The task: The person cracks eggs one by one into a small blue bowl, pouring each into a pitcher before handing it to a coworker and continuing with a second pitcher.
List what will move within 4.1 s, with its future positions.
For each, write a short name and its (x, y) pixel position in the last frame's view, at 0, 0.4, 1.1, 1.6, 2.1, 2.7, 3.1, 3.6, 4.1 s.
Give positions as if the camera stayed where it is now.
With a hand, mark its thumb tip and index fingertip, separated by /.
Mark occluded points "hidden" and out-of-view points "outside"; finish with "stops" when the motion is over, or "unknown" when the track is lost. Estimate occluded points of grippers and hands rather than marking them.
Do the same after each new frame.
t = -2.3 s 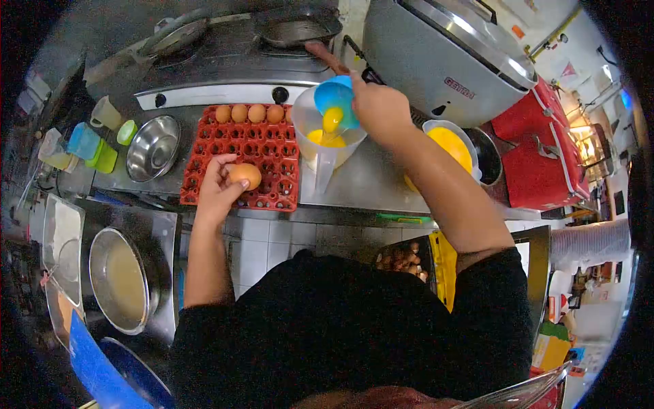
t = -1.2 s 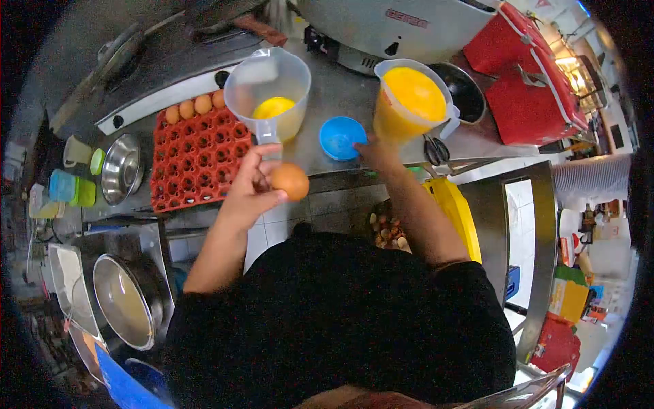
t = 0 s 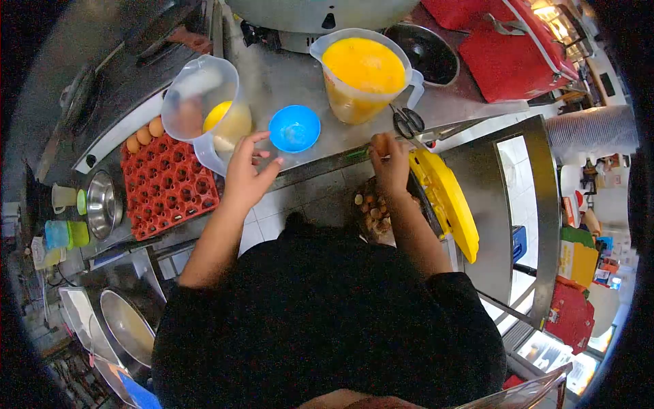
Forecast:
brown egg: (381, 144) (385, 141) (298, 112) (291, 117) (292, 117) (287, 106) (310, 110) (420, 189) hidden
left hand: (279, 162)/(268, 138) (277, 160)/(265, 137) (294, 123)/(290, 97) (291, 126)/(285, 110) (289, 128)/(285, 112) (279, 119)/(281, 96) (307, 126)/(302, 95) (255, 127)/(270, 98) (247, 206)/(216, 161)
right hand: (374, 150)/(390, 135) (378, 143)/(394, 131) (303, 95)/(296, 112) (293, 127)/(293, 111) (300, 129)/(297, 108) (299, 115)/(290, 88) (315, 108)/(307, 106) (413, 186)/(415, 173) (321, 142)/(320, 128)

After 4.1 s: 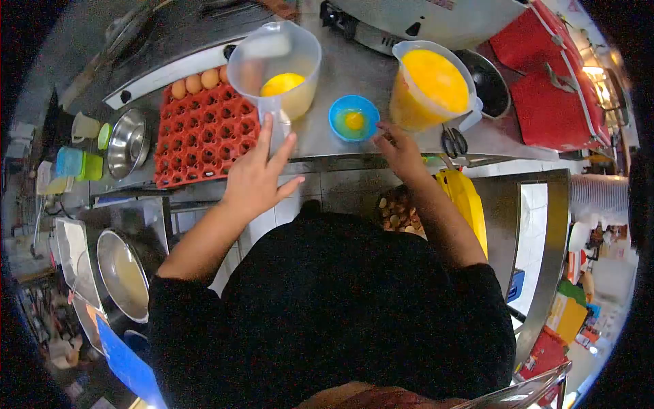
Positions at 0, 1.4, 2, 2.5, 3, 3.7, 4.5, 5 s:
small blue bowl: (354, 119) (354, 117) (359, 119) (313, 34) (256, 27) (364, 121) (347, 117) (347, 117)
brown egg: (179, 89) (179, 89) (179, 89) (178, 88) (179, 88) (159, 88) (400, 172) (449, 157)
left hand: (300, 179)/(285, 125) (271, 181)/(253, 145) (190, 147)/(174, 129) (181, 95)/(173, 85) (183, 93)/(172, 85) (156, 90)/(157, 80) (395, 180)/(395, 144) (363, 181)/(366, 153)
right hand: (380, 138)/(380, 125) (372, 125)/(369, 129) (383, 125)/(381, 131) (346, 24)/(352, 20) (285, 33)/(259, 9) (386, 128)/(387, 131) (396, 188)/(413, 157) (438, 162)/(459, 154)

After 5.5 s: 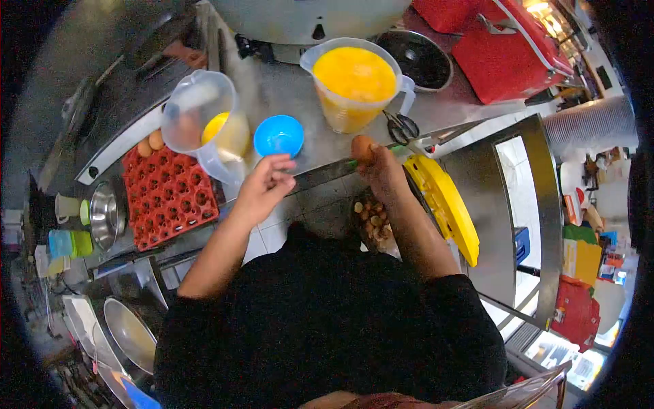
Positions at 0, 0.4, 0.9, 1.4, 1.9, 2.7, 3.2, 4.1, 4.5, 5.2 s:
brown egg: (363, 148) (292, 130) (274, 136) (270, 138) (270, 136) (271, 137) stops
left hand: (292, 183)/(289, 157) (292, 139)/(289, 116) (278, 140)/(266, 129) (273, 143)/(264, 128) (274, 140)/(262, 126) (273, 141)/(266, 129) (276, 140)/(266, 126) (277, 140)/(270, 125) stops
right hand: (374, 142)/(362, 139) (303, 116)/(289, 127) (283, 142)/(281, 125) (280, 148)/(275, 129) (280, 147)/(277, 126) (276, 145)/(273, 130) (277, 143)/(274, 128) (279, 138)/(277, 128) (279, 143)/(281, 134) (281, 139)/(281, 135)

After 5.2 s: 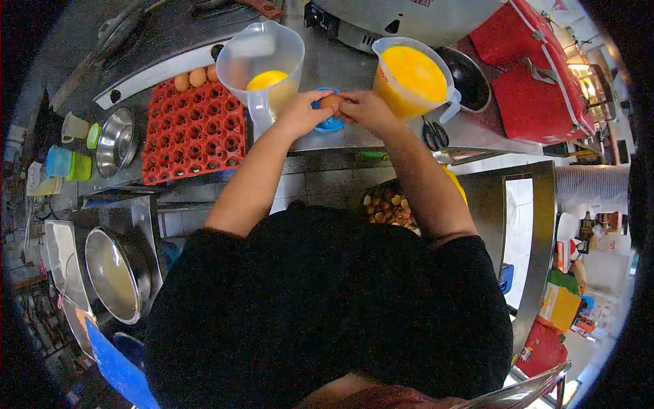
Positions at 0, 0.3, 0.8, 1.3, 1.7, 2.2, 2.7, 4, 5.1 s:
brown egg: (332, 104) (333, 104) (334, 103) (333, 102) (332, 103) (333, 104) (334, 104) (337, 97) (371, 116)
left hand: (332, 111)/(330, 93) (334, 111)/(335, 96) (332, 111)/(335, 95) (327, 109)/(332, 93) (334, 112)/(334, 94) (333, 106)/(336, 98) (333, 108)/(336, 97) (330, 107)/(334, 82) (361, 116)/(356, 100)
right hand: (334, 108)/(333, 105) (335, 112)/(335, 104) (331, 112)/(336, 98) (329, 107)/(336, 98) (335, 109)/(334, 105) (334, 113)/(336, 102) (334, 112)/(341, 99) (341, 109)/(339, 89) (364, 129)/(369, 110)

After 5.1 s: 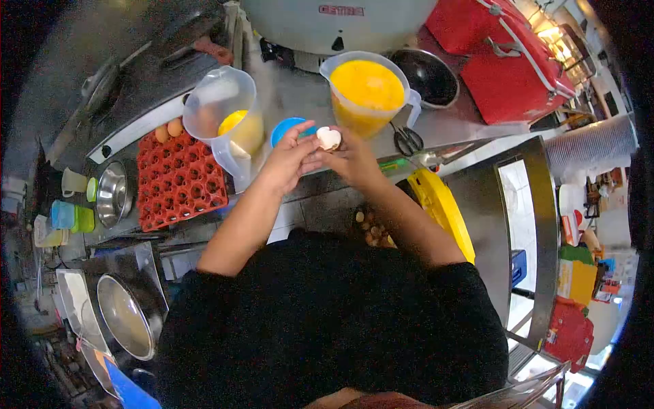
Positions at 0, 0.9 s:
left hand: (317, 141)/(313, 126) (136, 149)/(123, 143)
right hand: (322, 153)/(326, 133) (333, 148)/(340, 140)

